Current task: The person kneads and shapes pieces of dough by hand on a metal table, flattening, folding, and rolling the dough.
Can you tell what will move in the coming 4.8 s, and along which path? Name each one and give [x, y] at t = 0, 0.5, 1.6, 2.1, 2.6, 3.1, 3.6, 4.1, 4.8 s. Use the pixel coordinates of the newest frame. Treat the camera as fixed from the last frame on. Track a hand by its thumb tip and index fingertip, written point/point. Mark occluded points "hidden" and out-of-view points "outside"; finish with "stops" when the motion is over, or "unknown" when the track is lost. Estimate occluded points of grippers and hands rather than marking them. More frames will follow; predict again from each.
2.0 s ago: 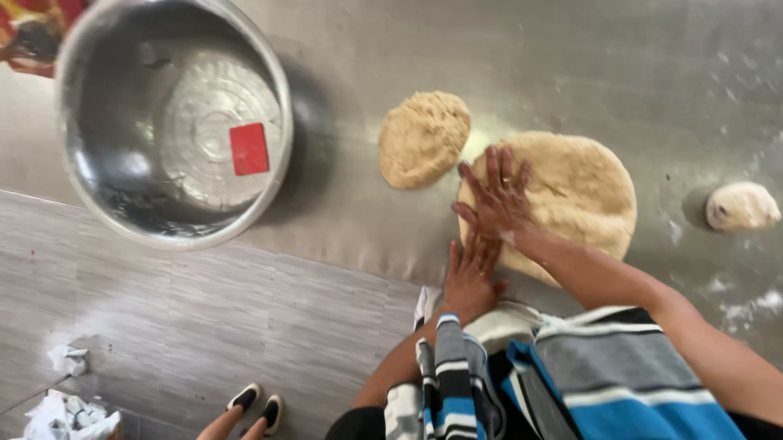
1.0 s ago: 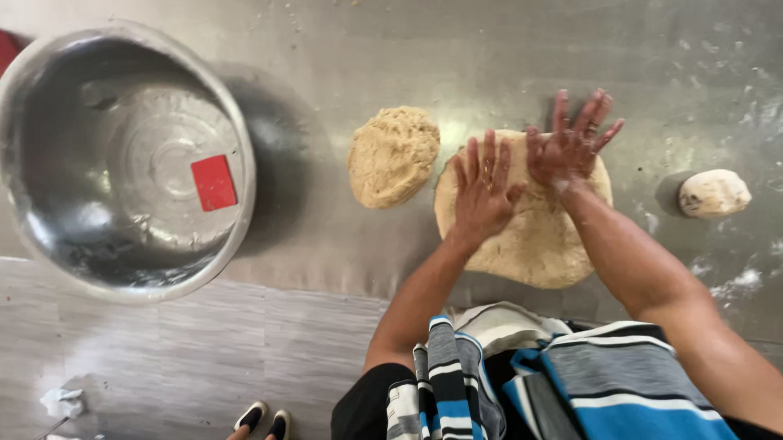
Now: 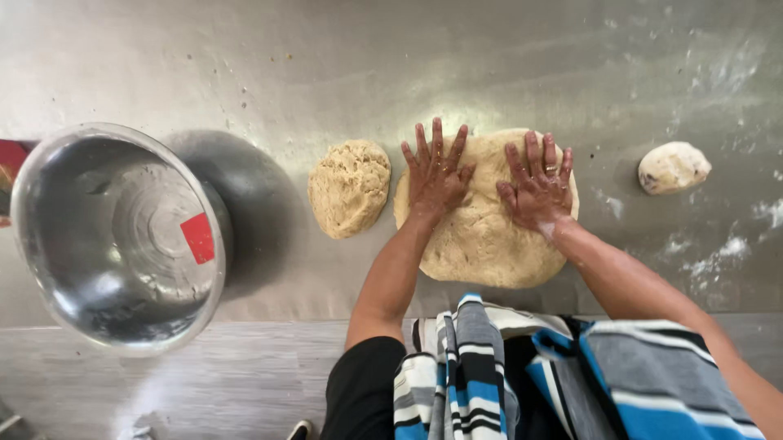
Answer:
large piece of tan dough: [487, 208] [486, 193] [451, 196] [435, 214] [474, 231] [483, 234] [480, 213] [506, 235] [504, 244]
left hand: [472, 157]/[462, 119] [464, 204]/[446, 175] [434, 209]/[403, 191] [439, 213]/[411, 192] [483, 200]/[453, 173] [473, 209]/[448, 174] [467, 255]/[444, 226] [471, 182]/[458, 148] [489, 277]/[482, 239]
right hand: [502, 173]/[514, 128] [465, 204]/[470, 162] [405, 191]/[401, 158] [412, 202]/[408, 165] [477, 188]/[470, 152] [506, 162]/[513, 123] [504, 229]/[511, 189] [517, 177]/[525, 150] [537, 259]/[531, 237]

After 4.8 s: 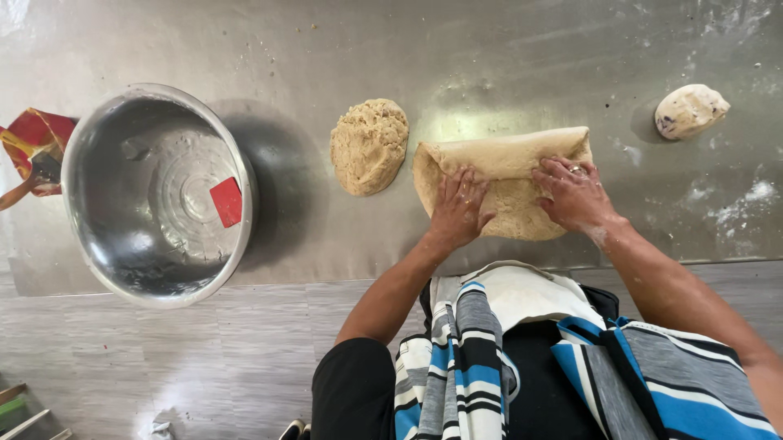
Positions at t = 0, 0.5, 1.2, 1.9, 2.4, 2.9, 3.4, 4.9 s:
large piece of tan dough: [505, 181] [503, 187] [511, 179] [510, 179] [484, 175] [487, 183] [509, 177] [497, 175]
smaller rough lump of tan dough: [368, 147] [368, 147] [373, 145] [330, 97] [317, 108] stops
left hand: [491, 213]/[484, 175] [518, 142]/[508, 113] [392, 144]/[370, 120] [284, 108]/[273, 98] [392, 240]/[387, 229] [458, 154]/[428, 116] [556, 167]/[540, 117] [434, 219]/[435, 217]
right hand: [538, 195]/[532, 175] [522, 129]/[527, 101] [504, 145]/[511, 108] [477, 144]/[482, 107] [387, 172]/[380, 133] [456, 166]/[459, 143] [617, 239]/[625, 223] [550, 211]/[563, 209]

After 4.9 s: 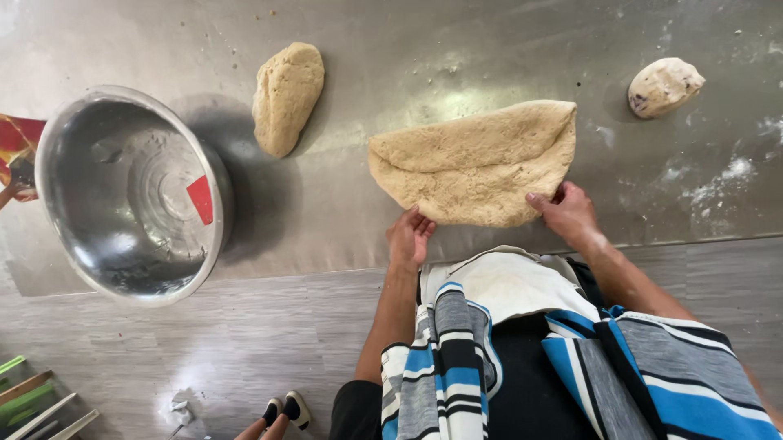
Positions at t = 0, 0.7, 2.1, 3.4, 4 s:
large piece of tan dough: [477, 163] [478, 145] [486, 137] [453, 142] [431, 146]
left hand: [416, 209]/[418, 207] [406, 164]/[409, 161] [529, 146]/[503, 97] [383, 152]/[370, 144] [353, 177]/[330, 166]
right hand: [531, 197]/[545, 195] [569, 130]/[565, 130] [507, 141]/[514, 94] [392, 158]/[393, 107] [336, 157]/[342, 110]

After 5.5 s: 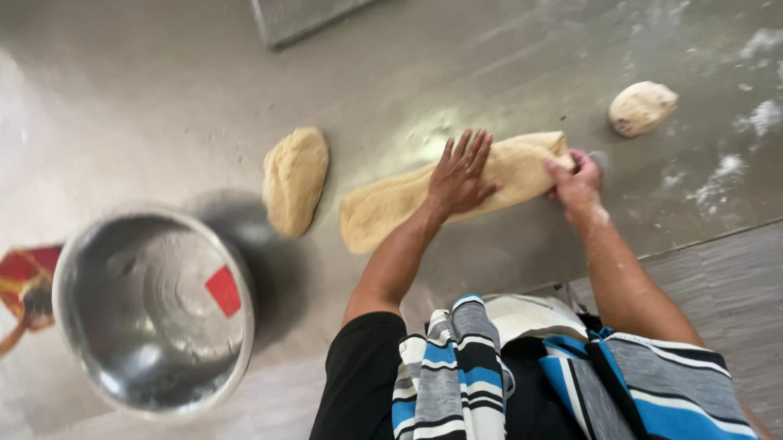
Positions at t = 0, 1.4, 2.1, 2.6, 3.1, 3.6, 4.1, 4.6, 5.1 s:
large piece of tan dough: [455, 189] [456, 202] [465, 203] [471, 189] [479, 192] [474, 187] [457, 186] stops
left hand: [503, 182]/[484, 131] [603, 141]/[557, 95] [509, 181]/[486, 148] [467, 189]/[432, 162] [426, 190]/[384, 171] [370, 227]/[329, 229] [379, 221]/[344, 207] [428, 219]/[386, 189] [402, 184]/[356, 174]
right hand: [546, 163]/[564, 153] [597, 234]/[593, 210] [523, 190]/[540, 145] [515, 173]/[534, 131] [516, 157]/[530, 119] [573, 161]/[599, 150] [535, 160]/[551, 140] [488, 202]/[506, 150] [491, 163]/[496, 129]

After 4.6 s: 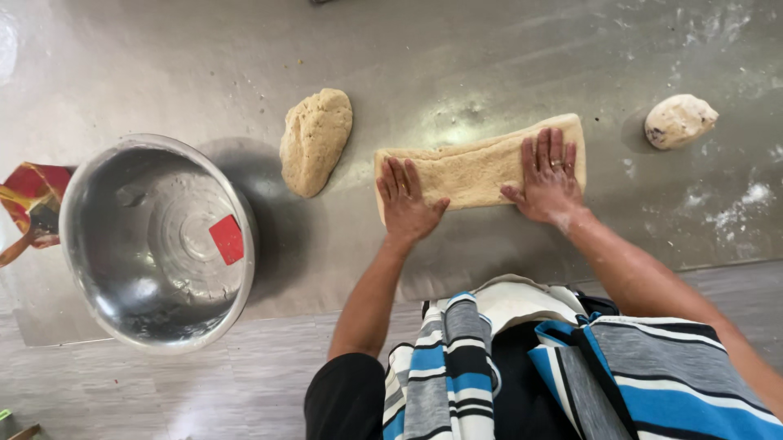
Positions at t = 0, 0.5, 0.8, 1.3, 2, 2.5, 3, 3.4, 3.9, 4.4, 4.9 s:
large piece of tan dough: [480, 171] [479, 172] [472, 178] [503, 163] [503, 163] [503, 163] [503, 163] [503, 163] [503, 163] [473, 187] [479, 169]
left hand: [442, 197]/[403, 161] [421, 157]/[375, 141] [411, 207]/[357, 160] outside outside/[530, 426] [404, 312]/[399, 277] [409, 321]/[395, 275] outside [397, 294]/[401, 284] [386, 201]/[362, 187] [401, 190]/[372, 177]
right hand: [506, 187]/[533, 136] [516, 147]/[526, 112] [516, 132]/[531, 98] outside/[623, 378] [558, 281]/[553, 262] [624, 317]/[615, 301] outside outside [569, 141]/[583, 107] [499, 133]/[518, 103] [445, 135]/[460, 117]

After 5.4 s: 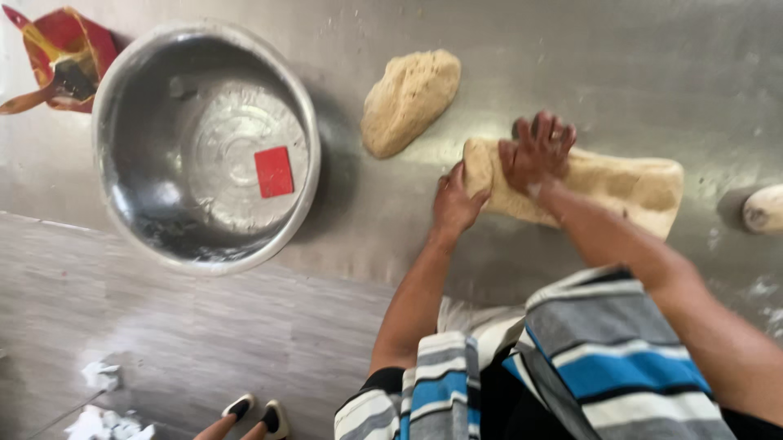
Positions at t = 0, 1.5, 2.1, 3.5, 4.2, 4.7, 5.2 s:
large piece of tan dough: [571, 189] [569, 219] [557, 215] [554, 232] [562, 236] [554, 242] [546, 226]
left hand: [487, 201]/[460, 167] [499, 180]/[479, 165] [521, 193]/[517, 177] [513, 251]/[534, 210] [473, 228]/[459, 200] [456, 227]/[441, 200] [432, 223]/[409, 204]
right hand: [499, 148]/[517, 128] [532, 168]/[548, 146] [577, 196]/[588, 167] [603, 248]/[623, 222] [557, 221]/[571, 194] [475, 227]/[482, 190] [421, 207]/[426, 174]

